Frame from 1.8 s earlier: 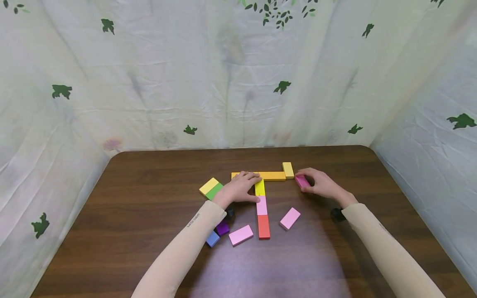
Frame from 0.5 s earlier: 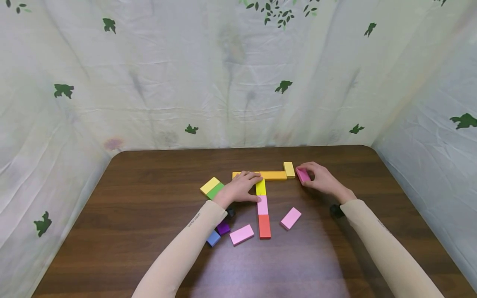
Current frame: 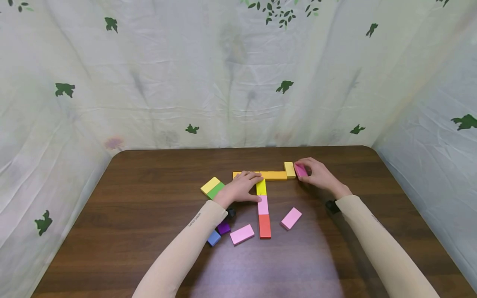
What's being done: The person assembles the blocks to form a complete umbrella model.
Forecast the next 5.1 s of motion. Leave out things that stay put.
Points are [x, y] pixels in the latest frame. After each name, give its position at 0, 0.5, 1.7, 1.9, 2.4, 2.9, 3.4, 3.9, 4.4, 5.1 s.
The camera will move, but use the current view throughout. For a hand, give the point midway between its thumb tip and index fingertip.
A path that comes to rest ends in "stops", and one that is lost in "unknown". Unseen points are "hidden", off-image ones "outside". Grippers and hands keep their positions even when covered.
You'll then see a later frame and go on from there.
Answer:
dark pink block: [300, 171] [296, 168] [288, 160] [287, 159] [285, 156] [284, 154] stops
right hand: [290, 170] [285, 166] [279, 160] [277, 159] [276, 156] [275, 154] [273, 154] [275, 157] stops

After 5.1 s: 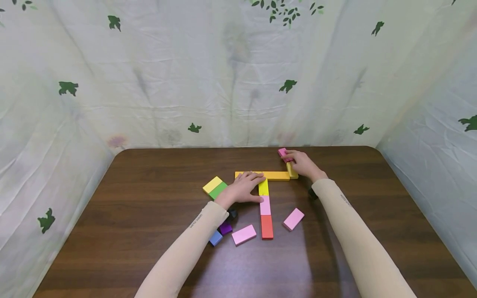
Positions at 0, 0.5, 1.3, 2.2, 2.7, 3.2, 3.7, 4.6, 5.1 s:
light pink block: [294, 219] [294, 219] [294, 219] [294, 219] [294, 219] [294, 219] [293, 219] [289, 211] [287, 195]
right hand: [280, 159] [280, 160] [283, 158] [280, 179] [278, 193] [280, 208] [281, 217] [280, 211] [278, 196]

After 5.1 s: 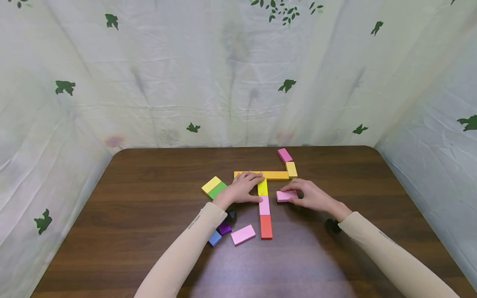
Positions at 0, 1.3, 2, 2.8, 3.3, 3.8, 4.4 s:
light pink block: [286, 195] [276, 161] [273, 159] [271, 159] [271, 158] [270, 154] [269, 150]
right hand: [277, 196] [267, 162] [265, 158] [268, 161] [270, 164] [269, 160] [269, 157]

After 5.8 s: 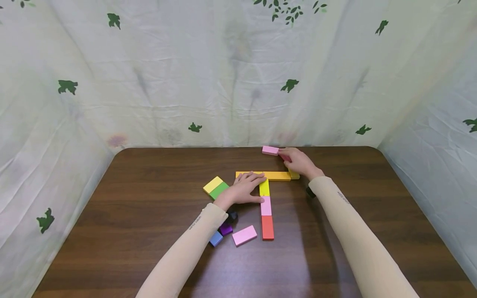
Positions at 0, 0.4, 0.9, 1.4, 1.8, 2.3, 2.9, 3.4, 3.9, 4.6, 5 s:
right hand: [274, 157] [272, 155] [272, 155] [275, 153] [280, 154] [282, 157] [279, 154] [274, 153] [278, 155] [272, 166] [265, 174]

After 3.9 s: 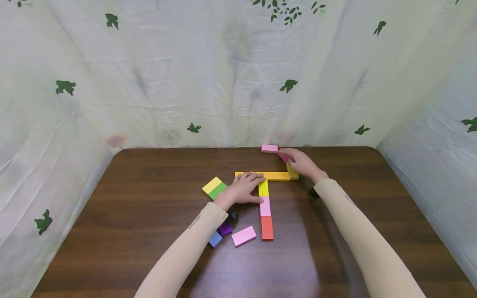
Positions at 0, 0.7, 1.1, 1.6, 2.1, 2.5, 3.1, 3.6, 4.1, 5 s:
pale yellow block: [211, 185] [211, 185] [211, 185] [211, 185] [212, 185] [213, 185] [211, 183] [211, 183] [213, 181] [228, 165]
left hand: [258, 189] [252, 186] [234, 185] [213, 187] [206, 188] [205, 186] [203, 184] [204, 184] [205, 181] [220, 165]
right hand: [277, 155] [271, 166] [264, 174] [260, 180] stops

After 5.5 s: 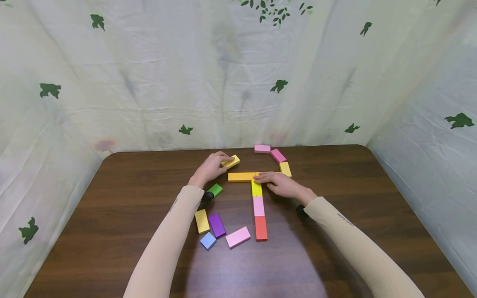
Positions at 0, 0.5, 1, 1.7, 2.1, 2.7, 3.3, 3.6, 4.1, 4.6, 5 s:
pale yellow block: [231, 162] [235, 161] [237, 159] [239, 158] [241, 155] [243, 151] [243, 150] [244, 150] stops
left hand: [223, 163] [228, 162] [230, 160] [231, 165] [235, 163] [237, 160] stops

